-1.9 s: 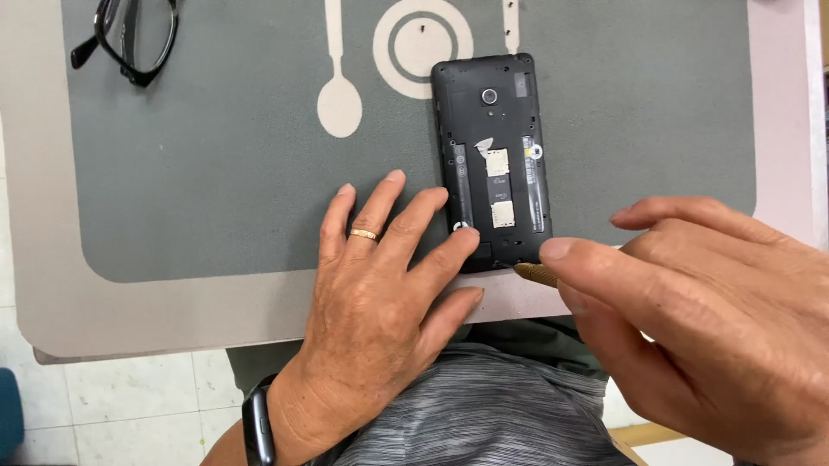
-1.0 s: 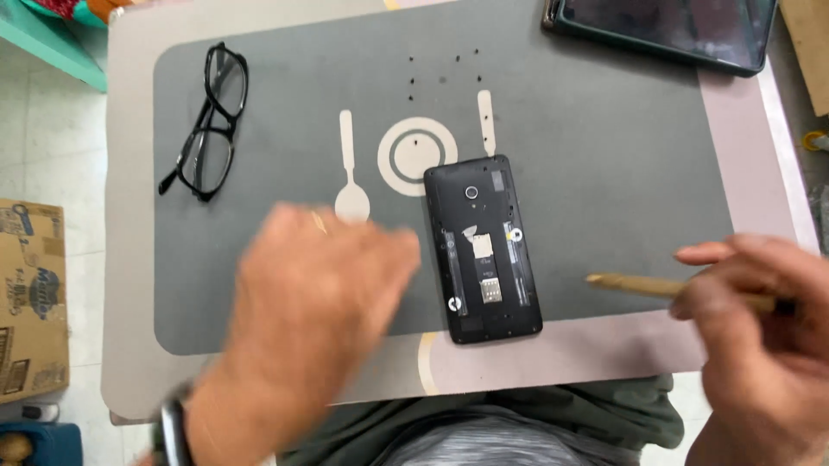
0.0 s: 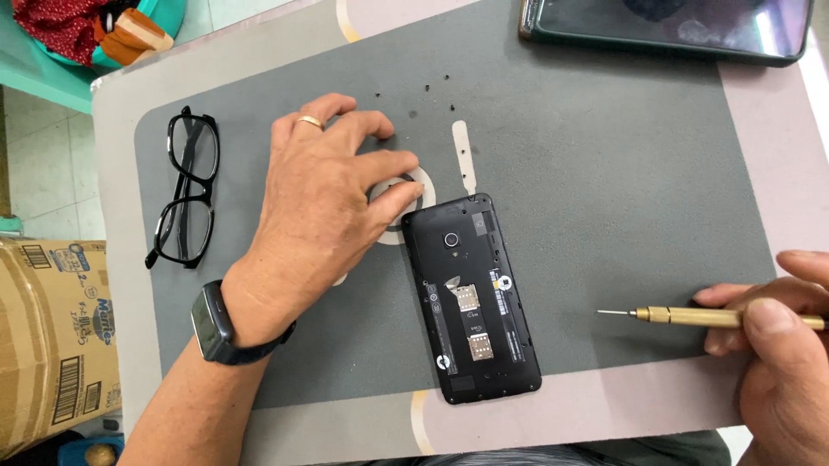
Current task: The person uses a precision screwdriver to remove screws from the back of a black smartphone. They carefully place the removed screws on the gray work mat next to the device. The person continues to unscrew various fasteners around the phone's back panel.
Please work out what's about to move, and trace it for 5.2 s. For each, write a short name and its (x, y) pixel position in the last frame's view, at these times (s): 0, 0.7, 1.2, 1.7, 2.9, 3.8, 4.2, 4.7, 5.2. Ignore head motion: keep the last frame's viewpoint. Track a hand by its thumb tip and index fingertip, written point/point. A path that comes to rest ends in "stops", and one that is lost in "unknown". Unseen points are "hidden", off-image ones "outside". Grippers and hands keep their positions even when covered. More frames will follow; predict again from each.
gold precision screwdriver: (715, 317) (690, 404) (597, 427) (505, 429) outside (500, 430) (500, 430) (547, 450) (635, 390)
tiny black screw: hidden (528, 382) (528, 382) (505, 392) hidden (489, 405) (491, 410) (503, 406) hidden
left hand: (416, 184)/(411, 177) (497, 418)/(469, 353) (490, 399)/(465, 358) (489, 401)/(461, 358) (484, 407)/(451, 367) (485, 401)/(459, 356) (489, 406)/(464, 356) (497, 415)/(481, 392) (462, 397)/(456, 403)
right hand: (770, 315)/(786, 253) (748, 391)/(765, 455) (609, 417)/(612, 399) (529, 454)/(499, 440) (529, 441)/(457, 410) (533, 415)/(487, 376) (526, 422)/(506, 403) (573, 455)/(567, 417) (635, 386)/(619, 368)

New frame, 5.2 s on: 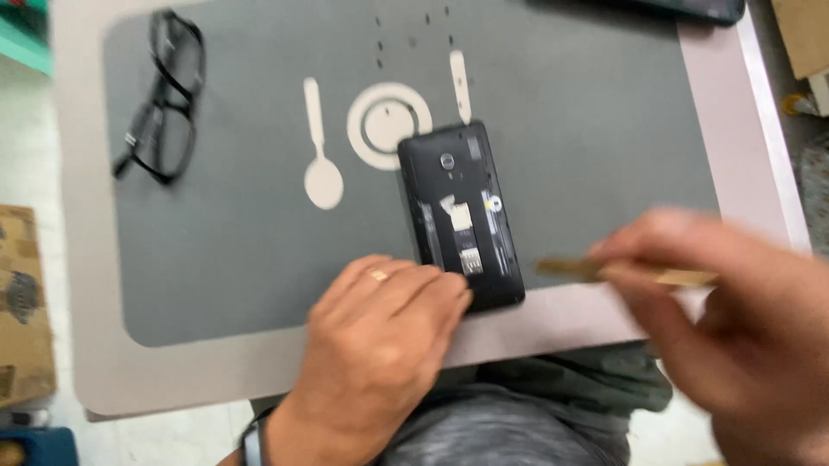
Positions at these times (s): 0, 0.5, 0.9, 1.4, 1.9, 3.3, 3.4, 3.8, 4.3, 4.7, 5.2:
gold precision screwdriver: (615, 272) (582, 94) (585, 98) (583, 100) (580, 101) (578, 102) (578, 102) (578, 101) (578, 101) (577, 90) (632, 60)
left hand: (463, 284)/(455, 293) (423, 90)/(421, 107) (430, 105)/(430, 109) (408, 77)/(411, 91) (425, 107)/(429, 120) (366, 91)/(377, 92) (369, 111)/(379, 108) (376, 109)/(384, 119) (407, 109)/(407, 122) (335, 32)/(342, 26) (411, 187)/(403, 155)
right hand: (616, 266)/(602, 256) (588, 48)/(568, 17) (584, 59)/(557, 30) (584, 66)/(551, 32) (582, 66)/(551, 31) (582, 66)/(549, 31) (582, 67)/(549, 32) (583, 67)/(550, 33) (579, 65)/(549, 33) (581, 72)/(552, 22) (642, 20)/outside

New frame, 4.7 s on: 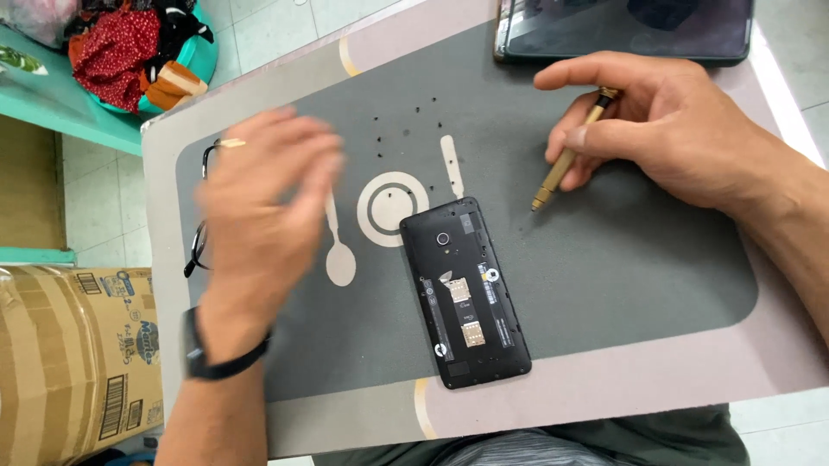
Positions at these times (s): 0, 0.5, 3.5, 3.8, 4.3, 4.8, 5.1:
gold precision screwdriver: (570, 153) (620, 122) (671, 156) (641, 148) (622, 158) (636, 139) (640, 129)
left hand: (330, 152)/(334, 146) (414, 265)/(405, 237) (362, 363)/(377, 305) (437, 387)/(456, 313) (457, 361)/(448, 310) stops
right hand: (568, 138)/(537, 91) (623, 84)/(627, 25) (672, 131)/(717, 155) (605, 142)/(623, 73) (592, 156)/(605, 93) (607, 140)/(633, 82) (612, 133)/(641, 68)

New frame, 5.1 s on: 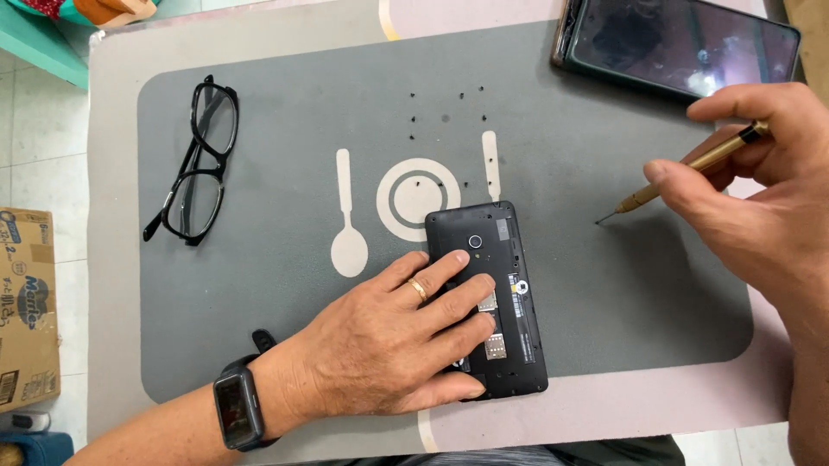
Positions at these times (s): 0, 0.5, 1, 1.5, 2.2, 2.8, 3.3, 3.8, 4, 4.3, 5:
gold precision screwdriver: (684, 172) (688, 174) (582, 72) (567, 69) (580, 70) (630, 175) (601, 182) (599, 181) stops
tiny black screw: (481, 88) (481, 88) (481, 88) (481, 88) (491, 89) (524, 200) (514, 206) stops
left hand: (489, 387)/(477, 324) (482, 389)/(473, 329) (471, 393)/(471, 330) (465, 394)/(468, 325) (462, 389)/(468, 328) (468, 379)/(471, 320) (466, 382)/(475, 315) (491, 380)/(501, 269) stops
right hand: (656, 171)/(700, 115) (658, 176)/(701, 133) (589, 50)/(620, 50) (571, 46)/(602, 41) (589, 47)/(621, 38) (619, 143)/(658, 140) (583, 156)/(608, 154) (585, 155)/(606, 154) stops

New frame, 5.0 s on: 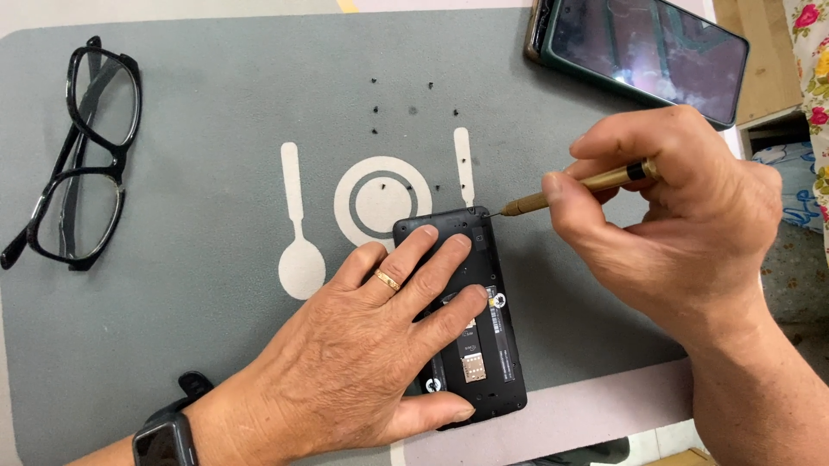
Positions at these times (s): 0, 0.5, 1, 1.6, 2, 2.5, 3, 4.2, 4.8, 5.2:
gold precision screwdriver: (576, 190) (572, 161) (564, 160) (561, 160) (559, 160) (560, 161) (564, 160) (589, 186) (587, 168) (592, 179)
right hand: (561, 165)/(590, 162) (567, 137)/(593, 116) (560, 138)/(582, 118) (560, 139)/(582, 121) (558, 138)/(583, 120) (559, 139)/(581, 121) (564, 138)/(584, 119) (588, 165)/(610, 156) (584, 139)/(614, 118) (582, 146)/(612, 127)

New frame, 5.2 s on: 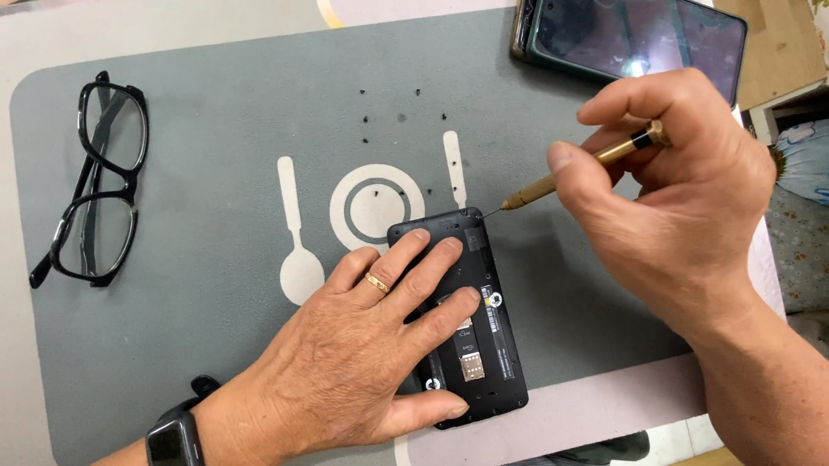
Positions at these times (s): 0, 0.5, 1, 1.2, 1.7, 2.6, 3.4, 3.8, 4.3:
gold precision screwdriver: (576, 172) (569, 181) (559, 194) (546, 203) (517, 202) (513, 194) hidden hidden (506, 194)
left hand: (460, 406)/(470, 297) (460, 406)/(470, 296) (462, 405)/(470, 297) (463, 404)/(470, 297) (459, 401)/(470, 297) (480, 381)/(472, 266) (479, 381)/(471, 267) (480, 381)/(472, 266) (486, 372)/(468, 259)
right hand: (566, 139)/(592, 119) (555, 148)/(581, 131) (551, 156)/(568, 156) (541, 171)/(546, 171) (531, 201)/(484, 174) (504, 189)/(473, 162) (506, 182)/(462, 183) (485, 172)/(470, 152) (497, 193)/(448, 150)

